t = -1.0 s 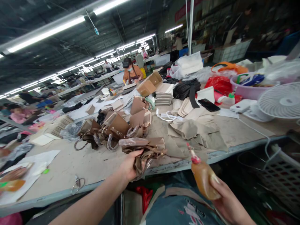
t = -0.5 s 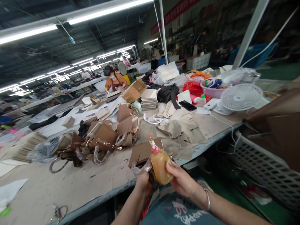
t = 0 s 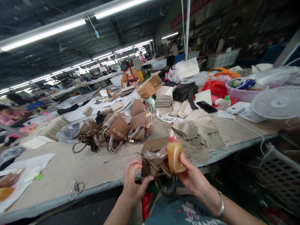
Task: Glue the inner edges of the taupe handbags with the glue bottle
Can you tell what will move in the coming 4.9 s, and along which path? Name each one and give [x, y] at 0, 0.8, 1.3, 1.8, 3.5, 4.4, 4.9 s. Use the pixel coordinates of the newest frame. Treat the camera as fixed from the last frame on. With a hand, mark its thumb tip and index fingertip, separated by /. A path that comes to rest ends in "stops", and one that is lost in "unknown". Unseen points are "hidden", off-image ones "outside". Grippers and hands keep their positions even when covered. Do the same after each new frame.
taupe handbag: [156, 160] [164, 147] [160, 149] [164, 155] hidden [154, 162] [160, 170]
amber glue bottle with red nozzle: [175, 154] [171, 155] [189, 143] [180, 143] [183, 156] [237, 145] [219, 151]
left hand: [152, 176]/[145, 167] [159, 153]/[161, 147] [153, 144]/[158, 141] [162, 149]/[171, 143] unknown
right hand: [179, 156]/[172, 153] [178, 154]/[170, 151] [196, 143]/[186, 140] [187, 141]/[178, 140] [191, 151]/[177, 149] [239, 156]/[238, 135] [245, 165]/[221, 161]

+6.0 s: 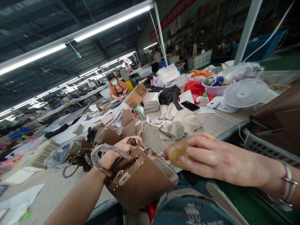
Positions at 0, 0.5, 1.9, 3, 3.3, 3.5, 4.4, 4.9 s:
taupe handbag: [140, 178] [139, 177] [138, 172] [138, 171] [140, 164] [142, 164] stops
amber glue bottle with red nozzle: [180, 153] [183, 158] [188, 159] [185, 163] [179, 158] [176, 154] [173, 154] [174, 157]
left hand: [138, 153]/[139, 145] [138, 153]/[139, 145] [141, 149]/[145, 143] [146, 149]/[146, 146] [148, 150]/[149, 147] [147, 150]/[147, 148] [146, 148]/[146, 147] [146, 148]/[147, 146]
right hand: [194, 165]/[182, 163] [195, 167]/[184, 166] [199, 163]/[188, 164] [193, 166]/[183, 165] [188, 159]/[179, 158] [183, 155]/[175, 155] [179, 154]/[171, 153] [179, 157]/[173, 157]

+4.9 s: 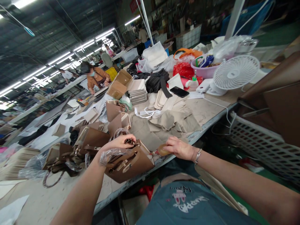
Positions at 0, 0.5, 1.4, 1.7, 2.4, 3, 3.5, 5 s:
taupe handbag: [130, 162] [130, 163] [131, 166] [133, 170] [137, 175] [137, 177] [137, 177] [139, 174]
amber glue bottle with red nozzle: [165, 150] [165, 150] [164, 152] [165, 152] [165, 152] [166, 155] [165, 155] [169, 158]
left hand: [133, 145]/[134, 143] [133, 146]/[134, 143] [135, 151]/[136, 149] [136, 156]/[138, 155] [137, 169]/[141, 171] [136, 170]/[142, 170] [136, 169]/[142, 169] [136, 167]/[142, 167]
right hand: [169, 149]/[163, 150] [169, 149]/[163, 150] [170, 150]/[164, 152] [171, 151]/[164, 152] [173, 152]/[164, 152] [173, 154]/[165, 154] [172, 155]/[165, 155] [175, 158]/[167, 159]

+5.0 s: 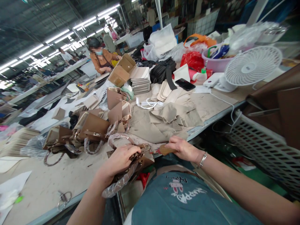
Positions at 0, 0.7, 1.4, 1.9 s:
amber glue bottle with red nozzle: [167, 149] [168, 153] [169, 156] [170, 153]
left hand: [135, 155]/[140, 156] [136, 166]/[142, 168] stops

